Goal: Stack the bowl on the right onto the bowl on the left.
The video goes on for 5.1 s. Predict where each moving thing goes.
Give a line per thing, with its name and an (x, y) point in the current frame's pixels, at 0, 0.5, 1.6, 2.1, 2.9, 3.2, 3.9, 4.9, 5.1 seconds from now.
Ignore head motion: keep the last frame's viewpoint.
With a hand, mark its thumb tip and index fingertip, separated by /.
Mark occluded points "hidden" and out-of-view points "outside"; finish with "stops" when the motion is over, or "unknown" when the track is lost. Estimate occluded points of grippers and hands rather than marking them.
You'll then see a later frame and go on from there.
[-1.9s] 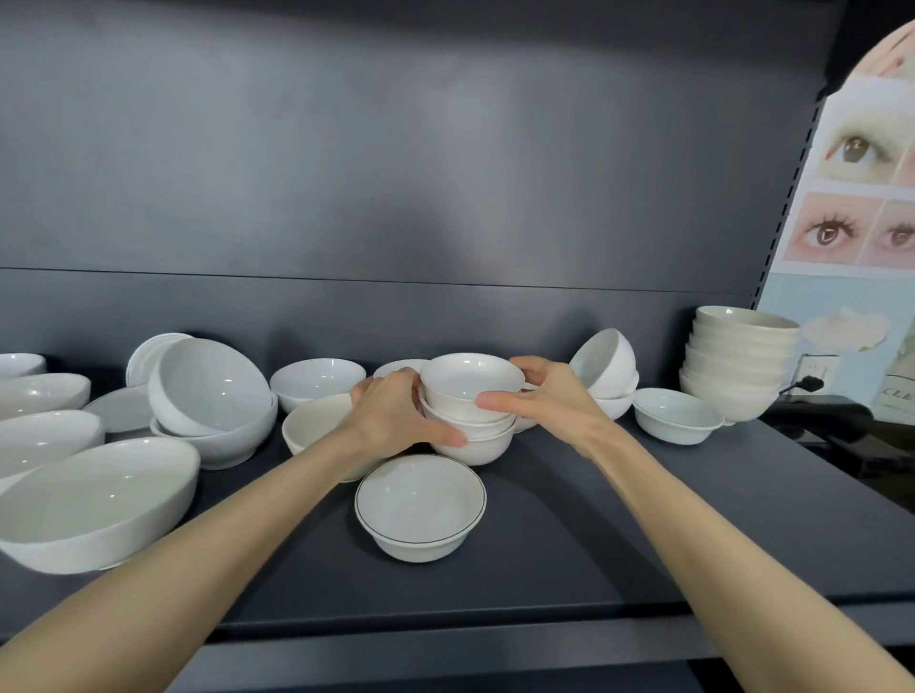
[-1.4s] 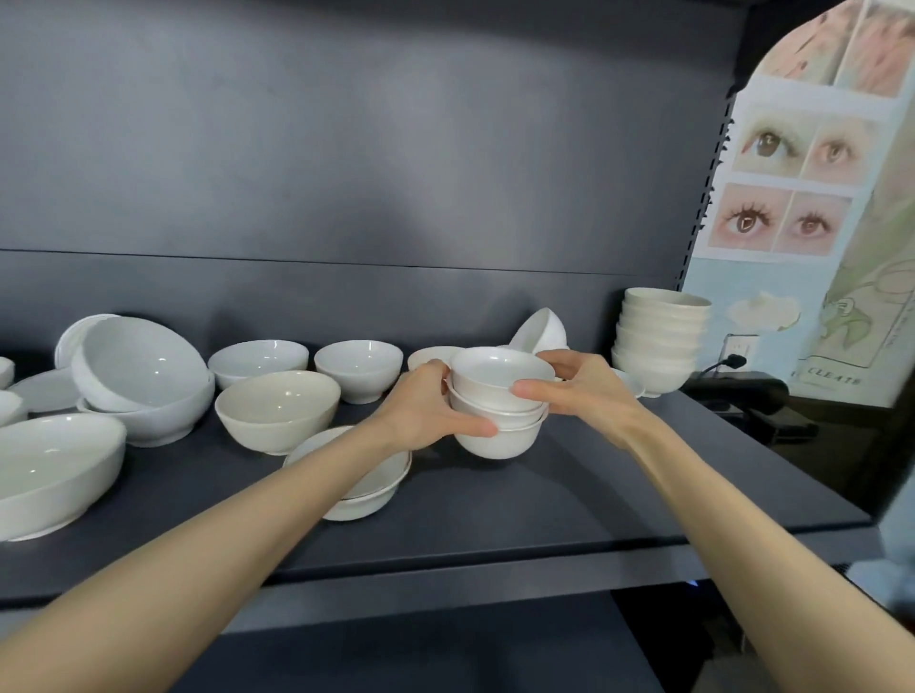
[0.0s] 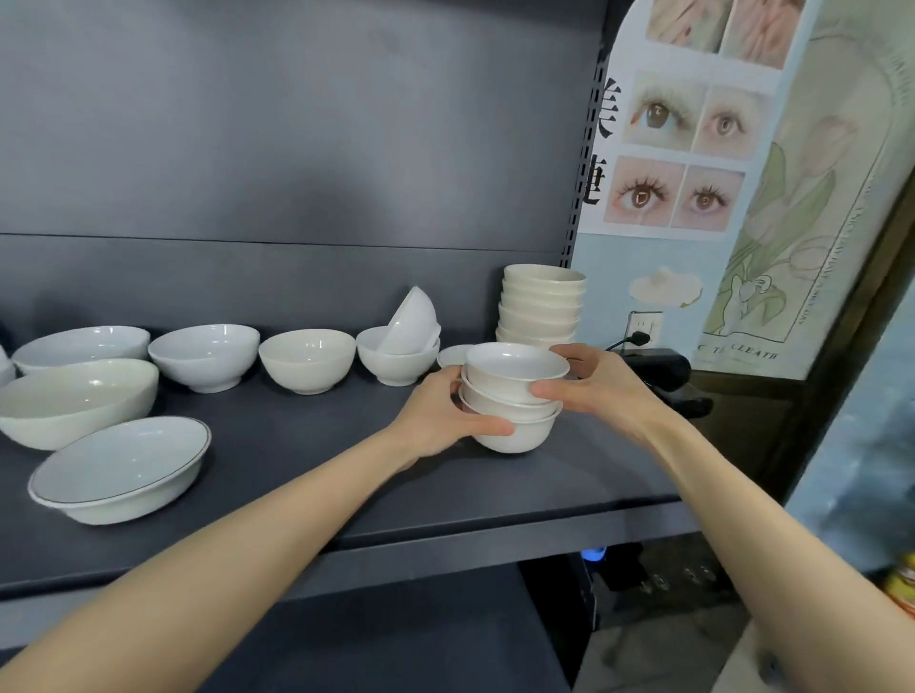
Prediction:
stack of three white bowls: (512, 397) (581, 388) (580, 392) (580, 392) hidden hidden hidden hidden hidden
cream ceramic bowl: (76, 402) (76, 402) (76, 402) (76, 402) (119, 400) (106, 379) outside outside outside
left hand: (510, 427)/(490, 378) (582, 418)/(555, 372) (386, 322)/(372, 277) outside (36, 444)/(14, 395) (19, 418)/outside outside outside outside
right hand: (528, 390)/(536, 355) (600, 380)/(605, 347) (480, 312)/(481, 272) (166, 343)/(188, 293) (54, 416)/(123, 371) (59, 398)/(90, 347) outside outside outside

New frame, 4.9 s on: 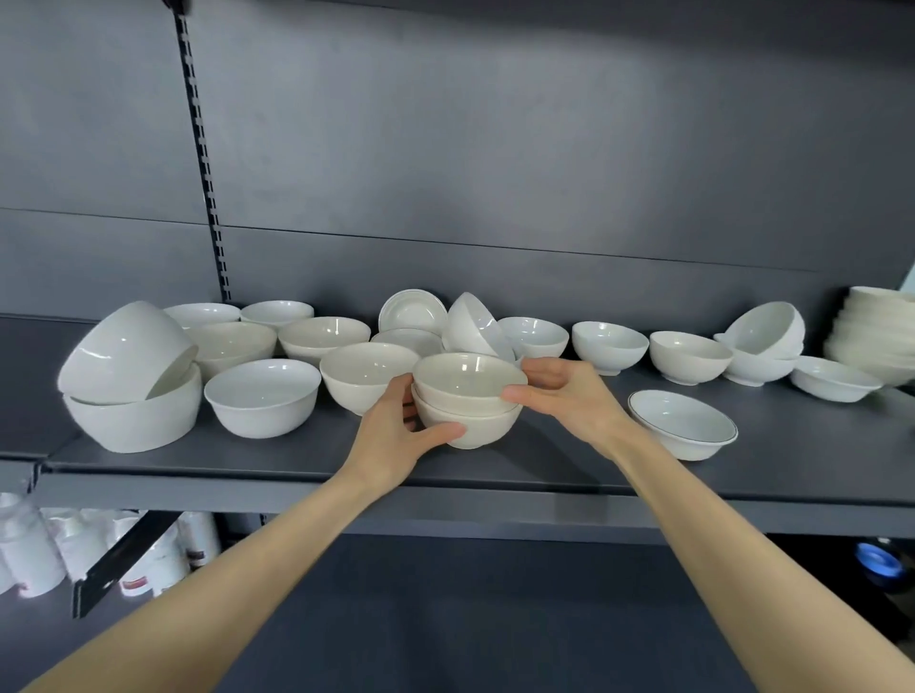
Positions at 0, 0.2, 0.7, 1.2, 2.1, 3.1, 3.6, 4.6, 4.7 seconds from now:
cream ceramic bowl: (469, 387) (468, 387) (469, 385) (410, 322) (372, 333) (371, 338) (369, 316) (319, 281) (318, 285)
cream ceramic bowl: (469, 424) (469, 424) (468, 424) (409, 365) (377, 372) (373, 375) (368, 354) (322, 312) (321, 315)
cream ceramic bowl: (365, 376) (365, 376) (365, 376) (365, 376) (365, 376) (366, 397) (361, 380) (325, 329) (324, 332)
left hand: (462, 425)/(433, 373) (460, 431)/(429, 379) (458, 439)/(439, 397) (402, 381)/(364, 341) (354, 373)/(322, 369) (355, 396)/(350, 370) (343, 378)/(341, 350) (317, 336)/(296, 306) (316, 337)/(295, 307)
right hand: (504, 392)/(504, 374) (502, 393)/(503, 373) (490, 406)/(490, 377) (436, 344)/(444, 321) (379, 352)/(396, 337) (378, 374)/(397, 336) (383, 353)/(398, 318) (341, 307)/(347, 276) (341, 308)/(349, 275)

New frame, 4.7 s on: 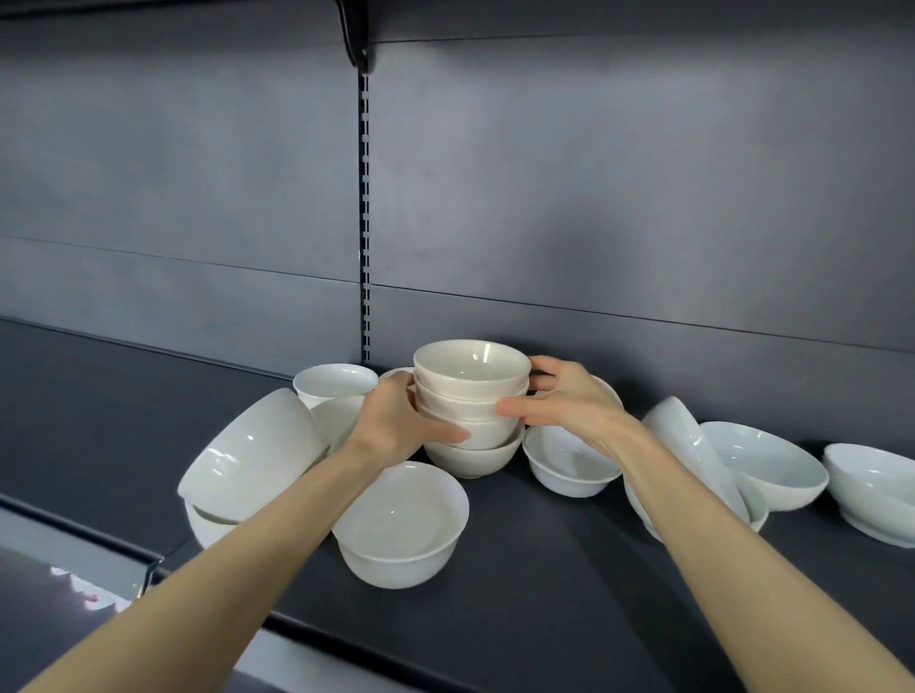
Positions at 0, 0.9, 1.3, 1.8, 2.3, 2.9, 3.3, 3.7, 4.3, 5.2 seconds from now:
left hand: (462, 438)/(443, 399) (472, 448)/(435, 400) (463, 447)/(432, 400) (455, 438)/(430, 409) (441, 395)/(423, 359) (343, 463)/(332, 370) (179, 502)/(173, 385) (170, 549)/(203, 417) (215, 558)/(234, 477) (201, 522)/(250, 407)
right hand: (498, 406)/(510, 360) (494, 421)/(506, 376) (493, 420)/(513, 375) (491, 418)/(511, 381) (526, 417)/(548, 356) (480, 466)/(496, 385) (329, 488)/(368, 406) (183, 470)/(258, 372) (195, 484)/(231, 417) (199, 464)/(253, 425)

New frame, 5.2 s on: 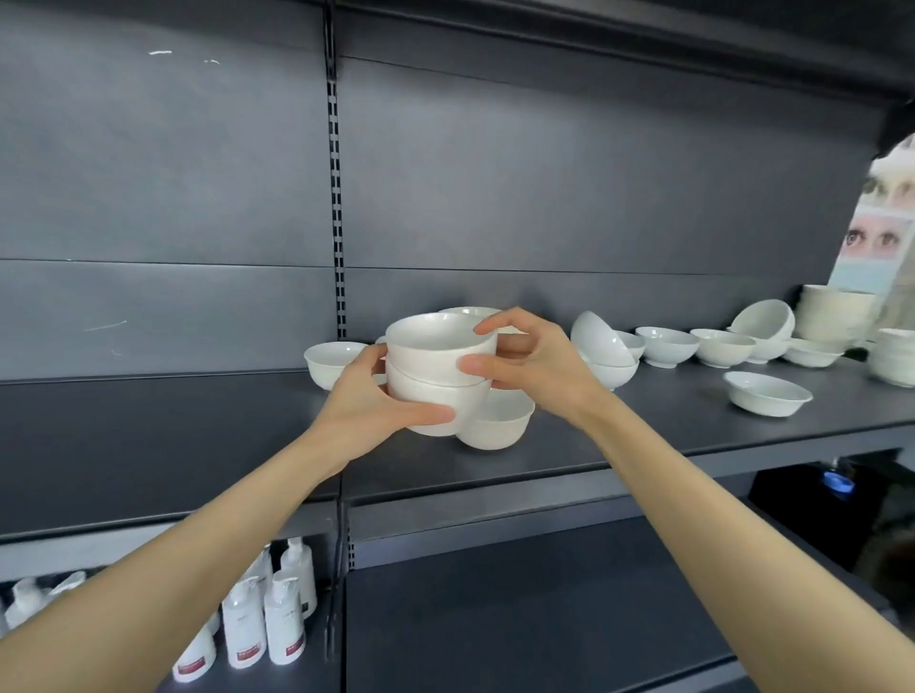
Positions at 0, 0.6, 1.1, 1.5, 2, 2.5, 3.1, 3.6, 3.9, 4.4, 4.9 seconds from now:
pair of deep white bowls: (439, 373) (672, 368) (784, 344) (748, 312) (706, 302) (719, 321) (648, 336) (503, 291) (436, 260) (389, 273) (402, 299)
left hand: (448, 411)/(412, 348) (703, 404)/(643, 342) (817, 374)/(753, 326) (770, 332)/(731, 298) (736, 320)/(694, 292) (780, 339)/(701, 308) (713, 362)/(629, 321) (545, 321)/(477, 274) (460, 286)/(411, 242) (399, 291)/(367, 255) (402, 320)/(383, 289)
right hand: (463, 365)/(474, 339) (720, 360)/(721, 335) (837, 338)/(836, 320) (786, 305)/(786, 289) (744, 292)/(735, 273) (761, 305)/(732, 289) (692, 321)/(662, 298) (544, 273)/(526, 249) (466, 245)/(457, 224) (403, 261)/(406, 243) (402, 287)/(413, 286)

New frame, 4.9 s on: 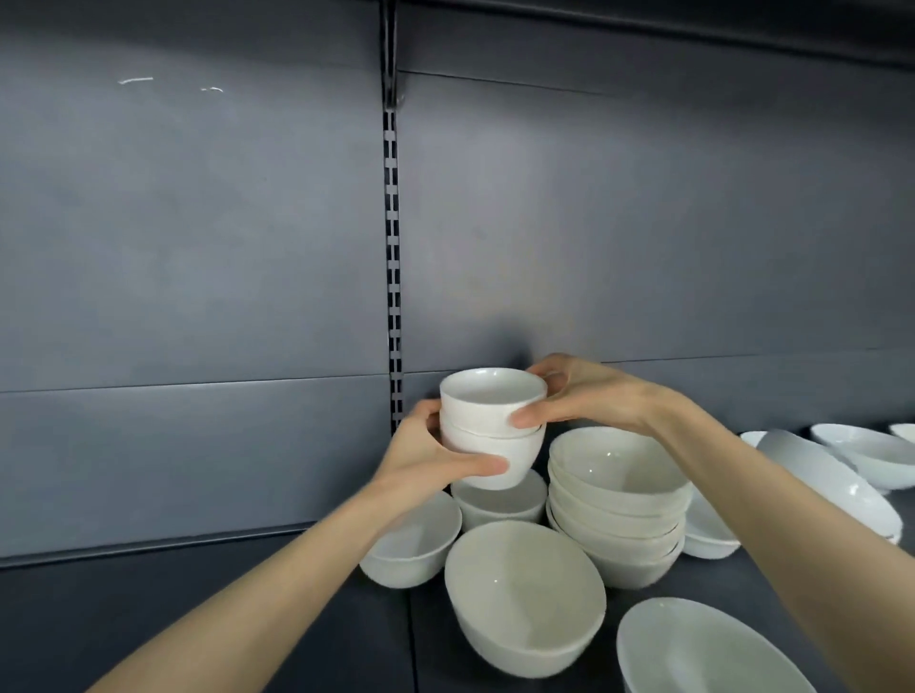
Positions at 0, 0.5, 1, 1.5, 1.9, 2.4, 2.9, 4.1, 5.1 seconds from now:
pair of deep white bowls: (492, 426) (498, 444) (500, 457) (499, 461) (490, 461) stops
cream ceramic bowl: (523, 596) (523, 596) (523, 596) (523, 596) (523, 596) (523, 596) (523, 596) (523, 596) (597, 454)
left hand: (498, 469)/(462, 410) (508, 487)/(469, 429) (509, 506)/(471, 445) (498, 508)/(475, 452) (486, 510)/(468, 457) (488, 512)/(467, 458) (482, 515)/(461, 469) (472, 680)/(450, 551) (572, 526)/(533, 451)
right hand: (506, 425)/(514, 412) (518, 451)/(521, 424) (517, 466)/(527, 437) (514, 463)/(514, 436) (500, 459)/(511, 424) (493, 465)/(522, 437) (495, 474)/(505, 426) (554, 657)/(596, 567) (663, 508)/(689, 418)

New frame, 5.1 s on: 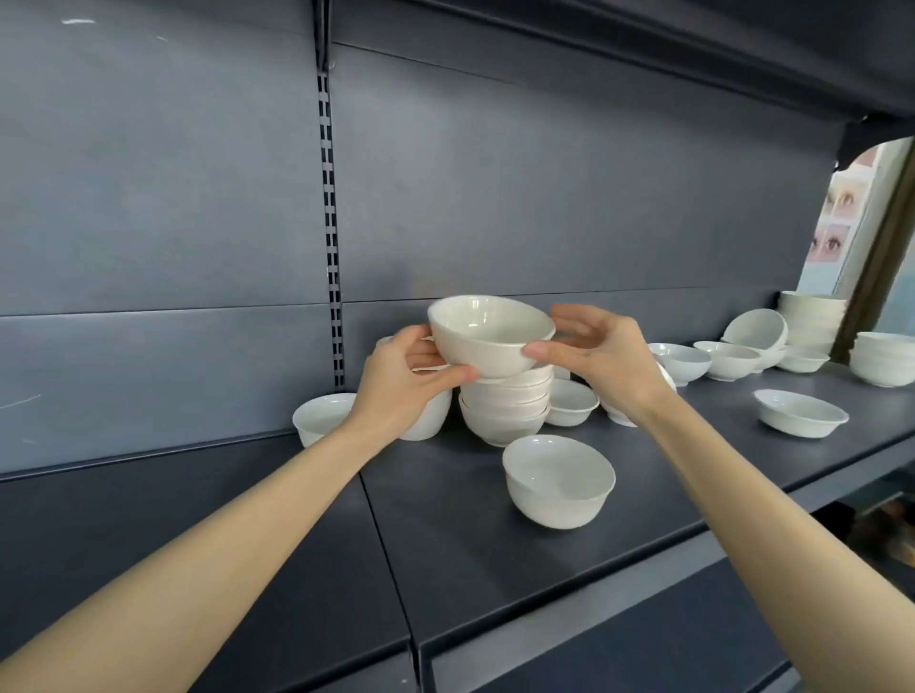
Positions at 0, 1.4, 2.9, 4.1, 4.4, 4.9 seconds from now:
cream ceramic bowl: (490, 334) (509, 347) stops
white bowl with flared rim: (558, 481) (558, 481) (544, 477) (355, 384) (344, 389) (345, 405)
left hand: (475, 374)/(449, 335) (515, 370)/(489, 349) (578, 525)/(528, 468) (336, 419)/(327, 377) (317, 418)/(317, 380) (318, 449)/(321, 396)
right hand: (524, 348)/(544, 305) (546, 353)/(542, 329) (593, 478)/(577, 445) (375, 402)/(386, 361) (345, 400)/(366, 369) (342, 415)/(360, 390)

